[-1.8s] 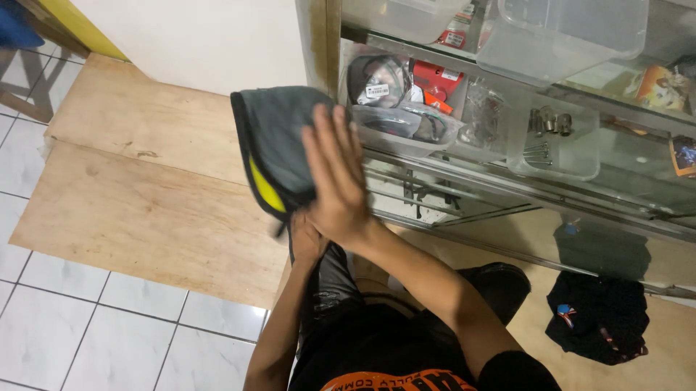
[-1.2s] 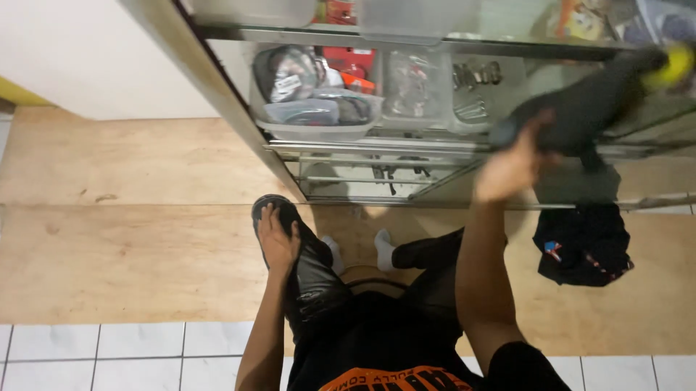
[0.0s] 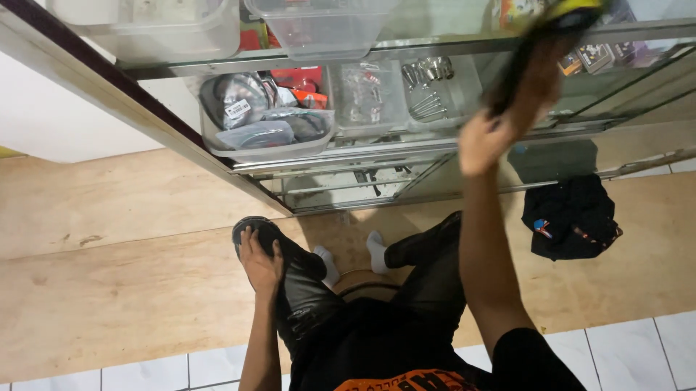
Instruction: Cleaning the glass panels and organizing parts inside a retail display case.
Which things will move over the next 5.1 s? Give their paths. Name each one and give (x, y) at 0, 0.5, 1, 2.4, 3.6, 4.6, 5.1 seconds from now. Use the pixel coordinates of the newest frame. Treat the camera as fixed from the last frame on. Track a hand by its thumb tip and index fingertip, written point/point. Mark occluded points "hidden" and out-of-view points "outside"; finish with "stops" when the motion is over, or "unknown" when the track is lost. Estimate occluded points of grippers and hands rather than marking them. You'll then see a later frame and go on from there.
gray and yellow microfiber cloth: (538, 52) (416, 91) (502, 64) (407, 99) (402, 85) (491, 73) (446, 167)
left hand: (275, 241)/(254, 229) (276, 240)/(256, 229) (276, 242)/(257, 230) (343, 32)/outside (288, 257)/(272, 242) (287, 252)/(274, 239) (360, 184)/(364, 168)
right hand: (505, 87)/(533, 57) (413, 116)/(428, 76) (462, 96)/(492, 70) (400, 138)/(410, 83) (380, 125)/(400, 74) (464, 106)/(481, 77) (436, 195)/(447, 165)

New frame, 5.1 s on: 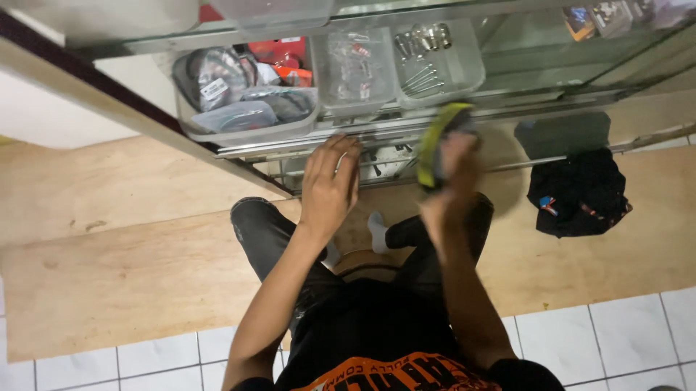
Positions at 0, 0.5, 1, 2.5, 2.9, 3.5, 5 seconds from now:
gray and yellow microfiber cloth: (448, 144) (390, 139) (375, 139) (380, 157) (417, 153) (417, 99) (363, 103)
large clear tub of packaged parts: (246, 92) (246, 92) (246, 92) (246, 92) (246, 92) (246, 92) (245, 63)
narrow clear tub of small bagged parts: (352, 68) (352, 68) (352, 68) (345, 73) (345, 56) (342, 51) (342, 51)
clear tub of metal bolts: (437, 60) (437, 60) (437, 60) (437, 60) (437, 60) (422, 29) (415, 35)
left hand: (356, 164)/(360, 146) (314, 172)/(309, 155) (313, 176)/(307, 160) (335, 112)/(342, 100) (339, 85)/(341, 82) (327, 159)/(330, 126) (248, 87)/(244, 70)
right hand: (438, 174)/(449, 141) (387, 166)/(375, 134) (371, 170)/(361, 135) (387, 183)/(376, 152) (434, 153)/(457, 124) (439, 93)/(440, 51) (379, 86)/(372, 37)

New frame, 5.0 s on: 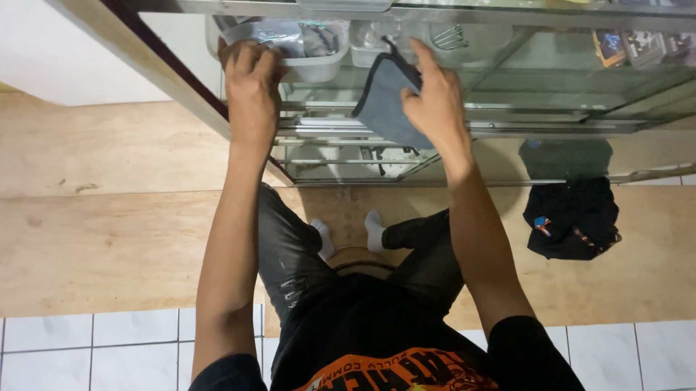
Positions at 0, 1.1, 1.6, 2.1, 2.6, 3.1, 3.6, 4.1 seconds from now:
gray and yellow microfiber cloth: (389, 102) (426, 114) (455, 163) (390, 113) (274, 121) (450, 116) (347, 130) (398, 126)
left hand: (280, 70)/(280, 53) (309, 97)/(276, 64) (347, 198)/(347, 183) (321, 213)/(322, 207) (318, 221)/(319, 218) (302, 218)/(298, 214) (338, 242)/(333, 237) (335, 239)/(330, 232)
right hand: (407, 88)/(409, 38) (448, 103)/(454, 70) (476, 170)/(484, 151) (373, 152)/(362, 108) (267, 151)/(247, 123) (428, 145)/(434, 117) (337, 169)/(316, 127) (386, 167)/(371, 128)

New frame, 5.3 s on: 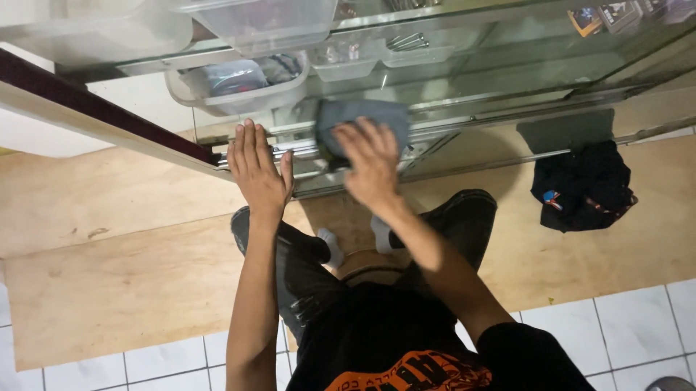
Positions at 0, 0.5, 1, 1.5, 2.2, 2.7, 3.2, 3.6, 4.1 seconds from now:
gray and yellow microfiber cloth: (362, 130) (505, 108) (342, 135) (518, 105) (351, 135) (487, 107) (341, 127) (448, 102) (381, 119)
right hand: (356, 161)/(340, 130) (475, 126)/(481, 104) (338, 167)/(318, 136) (488, 129)/(498, 102) (345, 170)/(328, 133) (454, 126)/(466, 100) (326, 163)/(314, 125) (426, 140)/(424, 105) (353, 153)/(352, 117)

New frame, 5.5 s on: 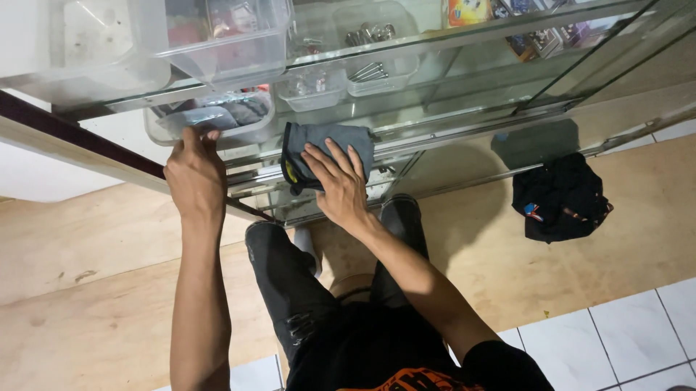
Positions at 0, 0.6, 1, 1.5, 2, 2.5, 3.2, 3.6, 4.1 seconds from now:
gray and yellow microfiber cloth: (327, 154) (374, 140) (315, 152) (438, 122) (375, 139) (249, 176) (309, 158) (400, 133) (399, 136)
left hand: (210, 131)/(201, 143) (211, 152)/(184, 135) (278, 197)/(249, 167) (279, 198)/(248, 171) (281, 214)/(247, 192) (284, 243)/(255, 223) (288, 240)/(272, 226) (319, 125)/(315, 88) (321, 129)/(321, 121)
right hand: (323, 188)/(306, 153) (360, 175)/(351, 140) (311, 188)/(292, 153) (426, 144)/(427, 123) (364, 173)/(348, 142) (246, 203)/(214, 177) (312, 191)/(282, 168) (390, 169)/(375, 142) (387, 170)/(373, 142)

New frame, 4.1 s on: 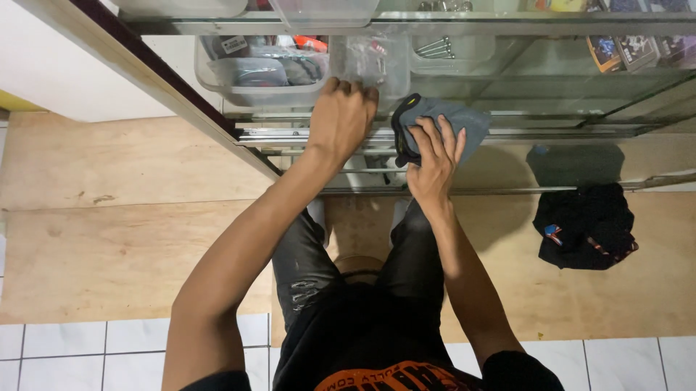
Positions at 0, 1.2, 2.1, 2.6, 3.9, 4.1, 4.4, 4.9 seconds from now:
gray and yellow microfiber cloth: (440, 128) (434, 128) (397, 219) (356, 226) (456, 136) (370, 137) (392, 138) (446, 136)
clear tub of metal bolts: (450, 46) (444, 71) stops
left hand: (363, 105)/(364, 96) (354, 110)/(355, 105) (360, 238)/(364, 205) (331, 228)/(346, 218) (335, 232)/(313, 213) (336, 230)/(317, 210) (332, 225)/(315, 207) (318, 227)/(303, 212)
right hand: (419, 160)/(412, 129) (437, 113)/(444, 98) (417, 199)/(403, 195) (461, 112)/(480, 89) (426, 150)/(461, 132) (345, 165)/(341, 149) (372, 165)/(374, 144) (418, 165)/(434, 134)

